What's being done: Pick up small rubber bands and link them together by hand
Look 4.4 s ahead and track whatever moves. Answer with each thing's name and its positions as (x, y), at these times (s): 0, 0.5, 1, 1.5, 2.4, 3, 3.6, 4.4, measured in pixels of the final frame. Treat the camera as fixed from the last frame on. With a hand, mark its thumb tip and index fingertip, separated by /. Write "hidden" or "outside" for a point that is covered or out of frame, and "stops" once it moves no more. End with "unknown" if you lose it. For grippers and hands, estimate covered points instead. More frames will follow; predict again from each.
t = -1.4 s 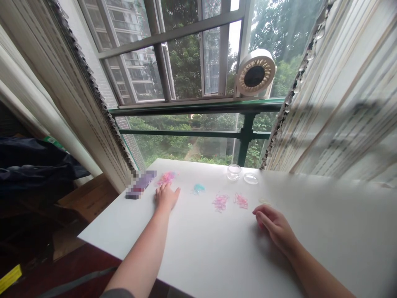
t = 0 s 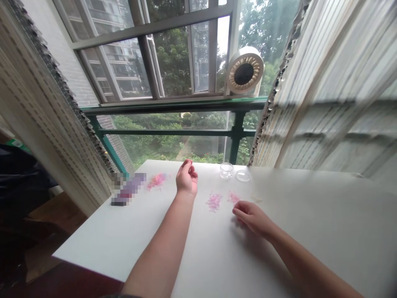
small pink-purple rubber band: (190, 161) (234, 197) (239, 205) (239, 206) (239, 205) (239, 204) (239, 205) (218, 197)
left hand: (192, 163)/(189, 160) (233, 200)/(233, 197) (237, 207)/(238, 205) (237, 208)/(237, 206) (236, 208)/(237, 203) (236, 206)/(237, 203) (236, 207)/(238, 204) (217, 200)/(220, 199)
right hand: (234, 210)/(237, 217) (238, 212)/(238, 211) (242, 209)/(242, 207) stops

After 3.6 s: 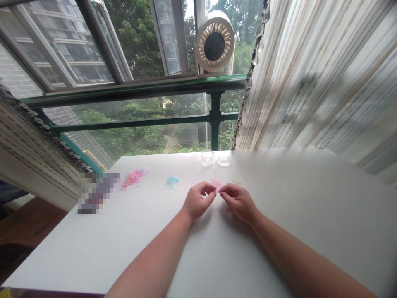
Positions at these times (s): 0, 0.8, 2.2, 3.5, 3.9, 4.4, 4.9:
small pink-purple rubber band: (218, 191) (198, 186) hidden hidden hidden hidden hidden
left hand: (215, 193)/(217, 190) (197, 189)/(200, 188) (140, 190)/(136, 187) (141, 190)/(139, 184) (138, 188)/(137, 187) (139, 187)/(137, 187) (147, 187)/(145, 185)

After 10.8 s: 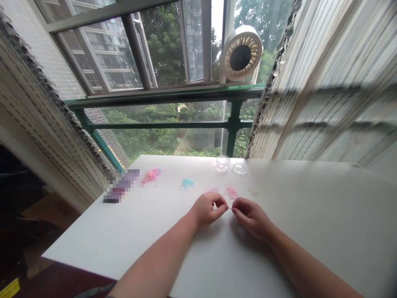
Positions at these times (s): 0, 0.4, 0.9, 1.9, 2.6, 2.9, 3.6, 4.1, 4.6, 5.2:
small pink-purple rubber band: (230, 208) (229, 207) (229, 207) (230, 207) (221, 201) (209, 192) (208, 192) hidden hidden hidden
left hand: (226, 207)/(227, 209) (225, 207)/(226, 208) (226, 208)/(227, 208) (227, 209)/(228, 208) (219, 201)/(221, 203) (207, 194)/(209, 194) (206, 194)/(209, 193) (206, 193)/(208, 192) (177, 184)/(171, 178) (169, 194)/(161, 185)

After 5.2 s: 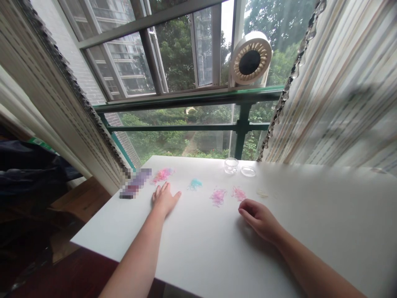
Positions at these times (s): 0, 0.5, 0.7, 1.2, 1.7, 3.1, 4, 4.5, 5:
small pink-purple rubber band: hidden hidden hidden (173, 183) (180, 183) (238, 197) (236, 208) (236, 212) (235, 211)
left hand: (179, 193)/(171, 185) (178, 192)/(172, 184) (177, 191)/(174, 185) (172, 187)/(173, 184) (181, 183)/(177, 182) (237, 197)/(238, 201) (235, 210)/(237, 209) (233, 214)/(234, 215) (232, 212)/(232, 214)

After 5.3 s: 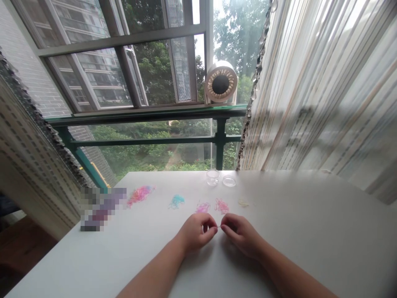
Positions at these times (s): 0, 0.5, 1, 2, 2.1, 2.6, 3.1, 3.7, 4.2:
small pink-purple rubber band: (219, 228) (218, 227) (218, 227) (218, 227) (218, 227) (218, 226) (199, 211) stops
left hand: (215, 230)/(216, 232) (215, 230)/(216, 231) (215, 230)/(215, 231) (215, 229)/(215, 230) (215, 229)/(215, 230) (213, 227)/(214, 229) (197, 213)/(199, 214) stops

